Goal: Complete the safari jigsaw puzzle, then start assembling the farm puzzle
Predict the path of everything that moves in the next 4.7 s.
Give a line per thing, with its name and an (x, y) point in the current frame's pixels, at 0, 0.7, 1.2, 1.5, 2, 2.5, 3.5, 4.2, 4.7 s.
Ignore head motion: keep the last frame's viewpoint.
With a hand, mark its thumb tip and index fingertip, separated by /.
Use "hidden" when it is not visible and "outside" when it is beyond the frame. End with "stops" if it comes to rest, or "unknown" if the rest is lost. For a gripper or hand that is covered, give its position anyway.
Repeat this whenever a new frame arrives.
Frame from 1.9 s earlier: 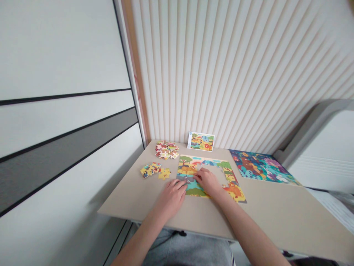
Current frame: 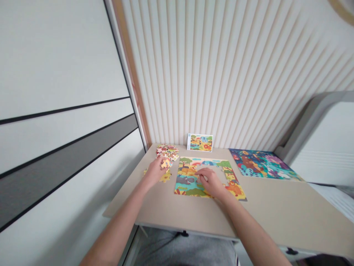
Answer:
yellow puzzle piece with red and dark markings: (165, 163) (196, 168) (210, 164) (207, 169) (204, 170) (206, 168) (203, 175) stops
left hand: (166, 168)/(167, 160) (196, 172)/(196, 173) (186, 172)/(188, 169) (188, 174)/(190, 171) stops
right hand: (201, 176)/(194, 176) (203, 167)/(202, 168) (217, 163)/(215, 163) (212, 166)/(210, 167) (209, 168)/(208, 167) (212, 167)/(211, 166) (209, 171)/(207, 171) (207, 175)/(207, 175) (209, 172)/(208, 172)

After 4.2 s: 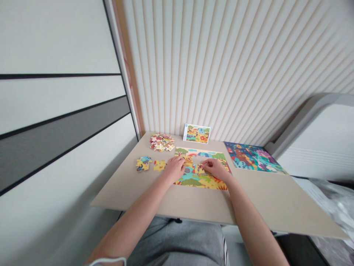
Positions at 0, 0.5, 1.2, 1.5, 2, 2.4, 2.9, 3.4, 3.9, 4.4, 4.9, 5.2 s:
yellow puzzle piece with red and dark markings: (199, 168) (201, 168) (210, 157) (207, 159) (203, 159) (203, 159) (202, 159) (208, 160) (201, 161) stops
left hand: (184, 166)/(187, 164) (184, 166)/(187, 164) (184, 165)/(186, 165) (184, 165)/(186, 164) (184, 165)/(186, 164) (184, 165)/(187, 164) (184, 165)/(187, 165) (185, 165)/(187, 164) (184, 165)/(187, 164) (184, 165)/(187, 164) (184, 167)/(187, 163) (161, 161)/(159, 158)
right hand: (203, 166)/(203, 167) (206, 164)/(204, 164) (214, 157)/(213, 152) (210, 159)/(209, 156) (207, 163)/(208, 159) (207, 163)/(207, 159) (207, 163)/(207, 159) (212, 161)/(211, 159) (206, 164)/(204, 163) stops

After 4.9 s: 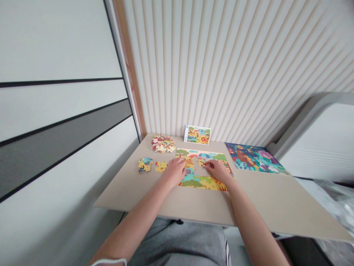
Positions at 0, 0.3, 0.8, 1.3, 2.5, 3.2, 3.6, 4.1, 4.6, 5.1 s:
yellow puzzle piece with red and dark markings: (202, 163) (202, 163) (202, 162) (196, 162) (188, 172) (181, 181) (187, 171) (187, 171) (187, 172) (178, 185)
light blue elephant puzzle piece: (147, 161) (146, 162) (146, 165) (153, 163) (155, 163) (160, 161) (171, 169) (174, 178) (172, 179) (177, 176)
left hand: (185, 168)/(188, 165) (162, 162)/(160, 160) (143, 172)/(146, 164) (151, 166)/(153, 155) (154, 168)/(151, 162) (160, 166)/(156, 155) (171, 174)/(166, 164) (176, 183)/(170, 176) (169, 175)/(167, 175) (175, 181)/(170, 181)
right hand: (206, 166)/(205, 166) (206, 166)/(205, 166) (206, 165)/(205, 165) (203, 164)/(202, 163) (193, 174)/(192, 172) (187, 184)/(186, 181) (192, 176)/(191, 173) (192, 174)/(192, 171) (191, 175)/(191, 173) (184, 183)/(183, 180)

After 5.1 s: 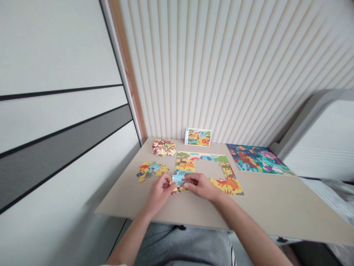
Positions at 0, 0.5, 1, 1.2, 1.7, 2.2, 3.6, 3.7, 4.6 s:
yellow puzzle piece with red and dark markings: (179, 189) (180, 185) (180, 185) (180, 185) (180, 185) (180, 185) (190, 172) (197, 169) (198, 167)
light blue elephant puzzle piece: (178, 180) (209, 163) (207, 162) stops
left hand: (176, 184)/(171, 185) (178, 188)/(181, 187) (179, 188)/(182, 190) (179, 189)/(181, 190) (179, 189)/(182, 190) (173, 184)/(173, 176) (176, 187)/(179, 175) (176, 187)/(180, 177) (177, 189)/(182, 186)
right hand: (185, 186)/(184, 183) (212, 164)/(213, 165) (211, 164)/(210, 162) (211, 163)/(209, 162) (208, 164)/(208, 162) (207, 164)/(206, 161) (196, 170)/(197, 173) (201, 166)/(201, 168) (200, 168)/(197, 165)

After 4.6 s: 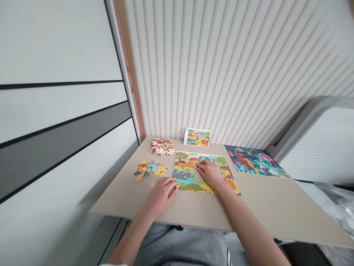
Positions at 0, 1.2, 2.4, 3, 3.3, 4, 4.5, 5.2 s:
yellow and navy puzzle piece: (139, 176) (139, 176) (200, 178) (198, 170) stops
light blue and yellow puzzle piece: (153, 166) (153, 166) (153, 166) (153, 166) (153, 166) (153, 166) (155, 165) (188, 168)
left hand: (175, 189)/(180, 186) (176, 189)/(180, 185) (196, 182)/(204, 170) (191, 179)/(196, 176) (192, 182)/(197, 180) (194, 184)/(200, 179) (159, 166)/(155, 164) (183, 178)/(185, 161)
right hand: (198, 168)/(196, 166) (205, 164)/(202, 163) (201, 172)/(197, 171) (202, 170)/(201, 170) (202, 172)/(202, 169) (203, 176)/(200, 174) (214, 165)/(211, 164) (198, 171)/(195, 170)

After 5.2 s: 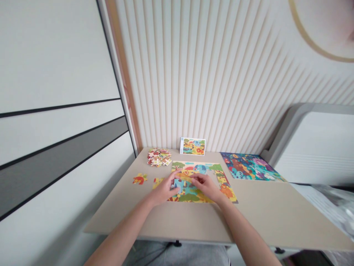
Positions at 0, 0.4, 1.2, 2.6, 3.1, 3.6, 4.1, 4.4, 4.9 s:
light blue and yellow puzzle piece: (183, 177) (186, 181) (215, 171) (213, 171) (212, 171) (210, 172) (210, 172) (210, 172) hidden
yellow puzzle piece: (158, 183) (158, 183) (158, 183) (158, 183) (158, 183) (158, 183) (158, 183) (173, 179) (197, 178)
left hand: (179, 188)/(181, 170) (183, 188)/(182, 169) (179, 183)/(182, 182) (180, 187)/(183, 188) (181, 187)/(183, 189) (175, 185)/(178, 183) (158, 190)/(161, 175) (170, 180)/(176, 170) (196, 174)/(196, 164)
right hand: (193, 180)/(190, 179) (191, 181)/(191, 179) (220, 166)/(220, 167) (211, 174)/(211, 171) (209, 174)/(211, 173) (216, 175)/(214, 174) (217, 172)/(214, 171) (213, 169)/(211, 169) (202, 175)/(200, 171)

